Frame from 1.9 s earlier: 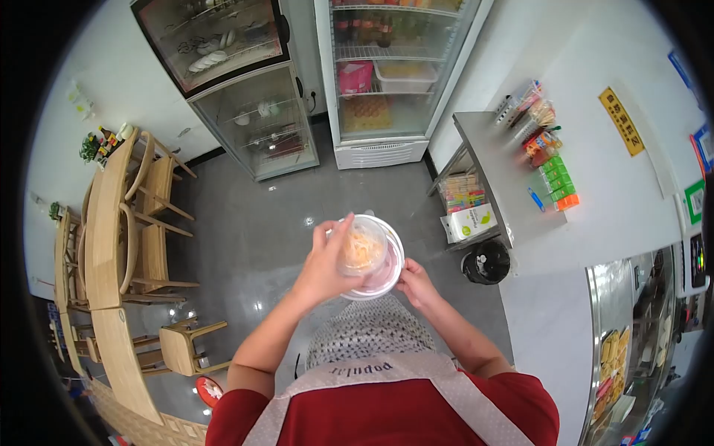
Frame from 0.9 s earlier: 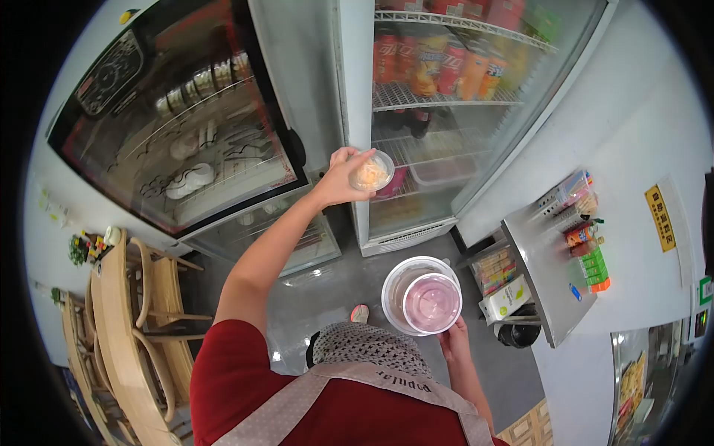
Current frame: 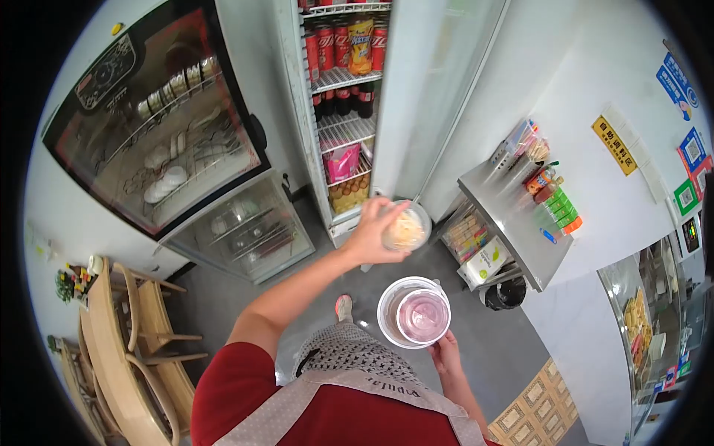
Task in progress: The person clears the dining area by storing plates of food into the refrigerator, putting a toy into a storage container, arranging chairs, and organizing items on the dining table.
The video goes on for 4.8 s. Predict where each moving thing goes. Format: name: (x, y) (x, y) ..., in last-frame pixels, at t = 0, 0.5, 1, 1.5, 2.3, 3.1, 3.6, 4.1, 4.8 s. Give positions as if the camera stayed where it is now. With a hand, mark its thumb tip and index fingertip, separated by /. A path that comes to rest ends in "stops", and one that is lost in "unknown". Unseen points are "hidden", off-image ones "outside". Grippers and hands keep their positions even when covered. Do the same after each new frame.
small clear cup of shredded food: (405, 227) (489, 274) (408, 239) (343, 219) (359, 217) (397, 166) (396, 171) (396, 171) hidden
white bowl with pink tub stacked inside: (414, 313) (394, 319) (388, 241) (389, 202) (394, 177) (394, 176) (394, 176) (394, 176) hidden
glass refrigerator door: (430, 111) (542, 127) (461, 231) (461, 231) (461, 231) (461, 231) (461, 231) (461, 231) hidden
left hand: (403, 254)/(407, 204) (484, 298)/(500, 251) (400, 254)/(416, 214) (342, 230)/(346, 203) (360, 226)/(362, 204) (398, 173)/(389, 161) (388, 195)/(382, 191) (383, 313)/(387, 313) (429, 324)/(428, 321)
right hand: (435, 331)/(434, 327) (415, 335)/(412, 332) (408, 269)/(405, 265) (396, 219)/(396, 218) (396, 183)/(398, 184) (393, 254)/(392, 253) (410, 275)/(414, 275) (383, 335)/(382, 334) (452, 435)/(454, 432)

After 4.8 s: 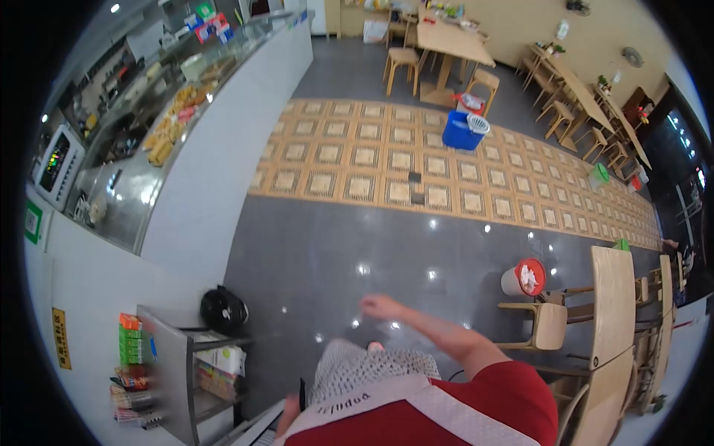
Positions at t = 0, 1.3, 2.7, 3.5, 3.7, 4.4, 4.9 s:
oblong white and green plate: hidden (452, 21) (452, 21) (455, 22) (453, 19) (436, 16) (435, 18)
plump purple sweet potato: hidden hidden (455, 20) (455, 20) (453, 17) (438, 14) (437, 15)
slender dark sweet potato: hidden hidden (452, 20) (452, 20) (450, 17) (433, 14) (432, 15)
sweet potato with yellow tip: hidden hidden (454, 20) (454, 20) (452, 17) (435, 14) (434, 16)
blue-patterned ceramic bowl: hidden (449, 17) (449, 17) (449, 17) (449, 17) (449, 16) (431, 10)
bunch of green grapes: hidden (450, 13) (450, 13) (450, 13) (450, 13) (452, 14) (434, 10)
left hand: (299, 395)/(298, 395) (319, 94)/(318, 97) (351, 24)/(352, 25) (422, 9)/(423, 11) (437, 14)/(437, 17) (443, 17)/(445, 19) (423, 9)/(425, 12)
right hand: (364, 310)/(361, 305) (377, 70)/(377, 72) (412, 15)/(411, 17) (452, 24)/(453, 26) (449, 21)/(450, 22) (430, 16)/(431, 17) (429, 16)/(431, 18)

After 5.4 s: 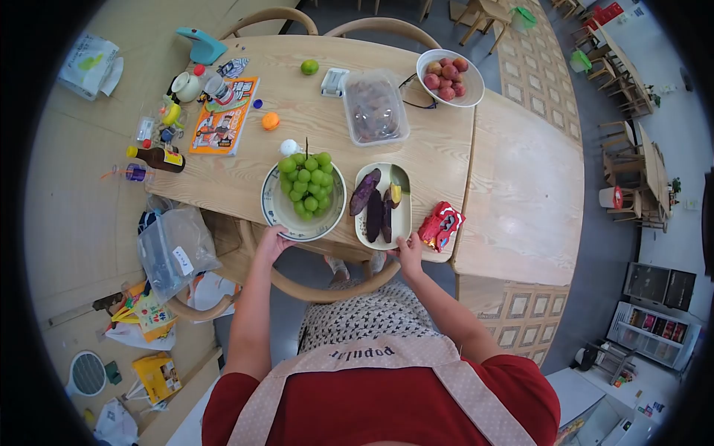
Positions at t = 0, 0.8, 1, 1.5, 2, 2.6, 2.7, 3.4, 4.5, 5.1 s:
plump purple sweet potato: (365, 192) (369, 183) (366, 190) (369, 216) (369, 217) (369, 217) hidden hidden hidden hidden
blue-patterned ceramic bowl: (303, 200) (303, 196) (303, 196) (303, 196) (302, 195) (312, 224) (327, 246) (509, 371) (619, 330) (635, 323)
bunch of green grapes: (307, 183) (304, 178) (304, 178) (304, 178) (305, 179) (326, 208) (342, 230) (510, 363) (614, 325) (630, 321)
white bowl of peaches: (450, 78) (450, 78) (450, 78) (450, 78) (467, 91) (482, 309) (483, 331) (507, 417) (602, 370) (624, 363)
left hand: (284, 229)/(292, 225) (360, 205)/(366, 180) (367, 212)/(361, 186) (373, 229)/(359, 207) (295, 232)/(297, 231) (290, 262)/(296, 249) (300, 281)/(306, 267) (495, 379)/(496, 370) (619, 329)/(616, 327) (636, 320)/(634, 318)
right hand: (400, 236)/(401, 232) (386, 235)/(397, 221) (391, 233)/(399, 222) (427, 159)/(424, 162) (477, 126)/(473, 121) (485, 344)/(485, 329) (481, 362)/(482, 349) (489, 431)/(490, 425) (593, 380)/(591, 377) (619, 368)/(617, 366)

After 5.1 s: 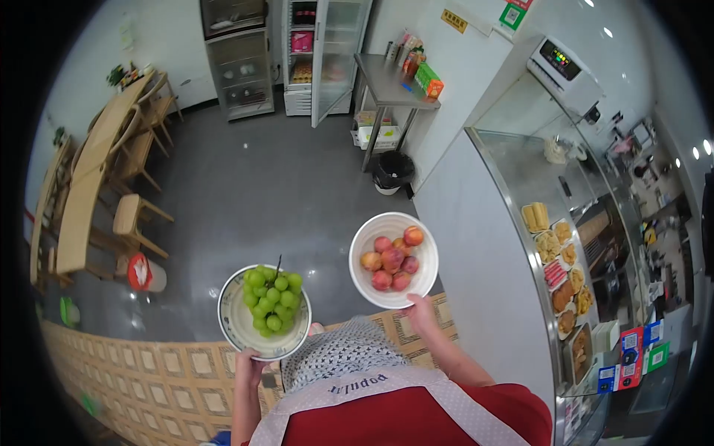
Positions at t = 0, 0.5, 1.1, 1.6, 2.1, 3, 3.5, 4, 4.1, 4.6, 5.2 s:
blue-patterned ceramic bowl: (264, 313) (291, 151) (337, 75) (357, 67) (365, 62) (365, 57) (377, 61) stops
bunch of green grapes: (272, 298) (293, 158) (345, 88) (367, 62) (387, 35) (398, 82) (396, 81) (357, 56) (338, 54) (276, 33) (291, 26)
white bowl of peaches: (394, 260) (385, 109) (393, 81) (391, 51) (391, 51) (391, 51) (398, 55) (346, 39) (324, 40) (268, 25) (286, 16)
left hand: (256, 354)/(257, 338) (275, 172)/(277, 170) (322, 82)/(324, 86) (340, 72)/(343, 75) (351, 68)/(352, 72) (356, 64)/(358, 67) (372, 62)/(366, 64) (352, 54)/(352, 44) (333, 49)/(334, 40) (271, 26)/(270, 21) (263, 21)/(264, 19)
right hand: (411, 292)/(406, 285) (394, 132)/(391, 131) (395, 93)/(392, 94) (381, 53)/(381, 54) (395, 29)/(394, 32) (418, 80)/(419, 84) (401, 92)/(400, 94) (363, 76)/(363, 77) (345, 74)/(345, 75) (287, 46)/(285, 49) (294, 34)/(295, 36)

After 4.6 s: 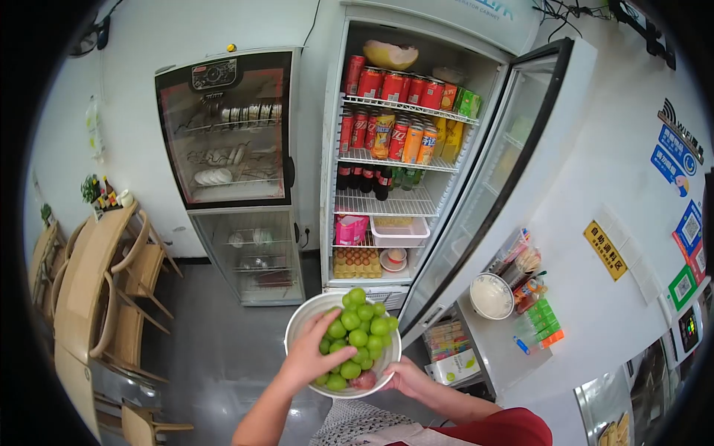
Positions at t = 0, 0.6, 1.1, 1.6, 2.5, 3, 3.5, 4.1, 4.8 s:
glass refrigerator door: (496, 190) (496, 190) (496, 190) (496, 190) (471, 231) (448, 229) (431, 227) (431, 227) hidden
blue-patterned ceramic bowl: (491, 297) (491, 297) (491, 297) (491, 297) (491, 297) (491, 297) (491, 297) (491, 287) (554, 417)
bunch of green grapes: (357, 337) (360, 240) (413, 191) (422, 191) (425, 185) (425, 185) (425, 185) (425, 185) hidden
white bowl of peaches: (343, 346) (354, 226) (405, 188) (417, 190) (422, 190) (422, 190) (422, 190) (422, 190) hidden
left hand: (353, 353)/(338, 313) (301, 233)/(300, 220) (275, 221)/(276, 216) (291, 206)/(291, 203) (387, 295)/(399, 271) (435, 307)/(433, 291) (390, 224)/(389, 220) (465, 285)/(459, 297) (528, 436)/(520, 437)
right hand: (387, 370)/(374, 356) (372, 273)/(370, 266) (407, 215)/(407, 214) (415, 203)/(414, 203) (396, 325)/(417, 326) (363, 398)/(366, 399) (371, 445)/outside (401, 433)/(404, 432) outside

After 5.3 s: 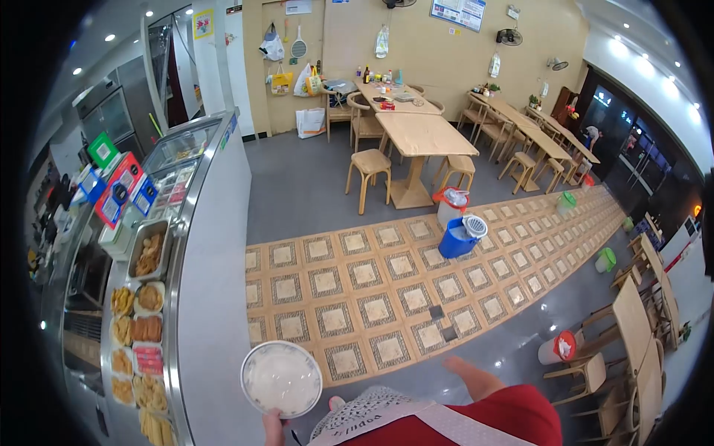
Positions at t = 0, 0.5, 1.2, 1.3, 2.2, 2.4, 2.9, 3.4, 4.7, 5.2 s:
blue-patterned ceramic bowl: (281, 379) (297, 216) (298, 127) (304, 118) (338, 84) (351, 83) (369, 89) stops
red toy vehicle: (387, 106) (387, 106) (387, 106) (387, 106) (387, 105) (389, 107) (380, 89) (364, 76) (358, 72) (355, 72)
small orange ball toy: hidden hidden hidden hidden (389, 92) (389, 92) (389, 92) (389, 92) (355, 86) (353, 85)
left hand: (278, 410)/(282, 409) (284, 238)/(287, 242) (287, 136)/(288, 139) (293, 126)/(294, 129) (329, 85)/(329, 88) (343, 84)/(342, 86) (361, 88)/(360, 90) (362, 75)/(364, 79) (356, 71)/(361, 74) (353, 71)/(358, 74)
right hand: (441, 366)/(442, 365) (402, 310)/(405, 313) (359, 174)/(360, 177) (363, 165)/(365, 168) (381, 105)/(388, 106) (384, 106)/(393, 107) (377, 85)/(383, 89) (372, 76)/(375, 76) (382, 84)/(385, 85) (384, 85)/(385, 84)

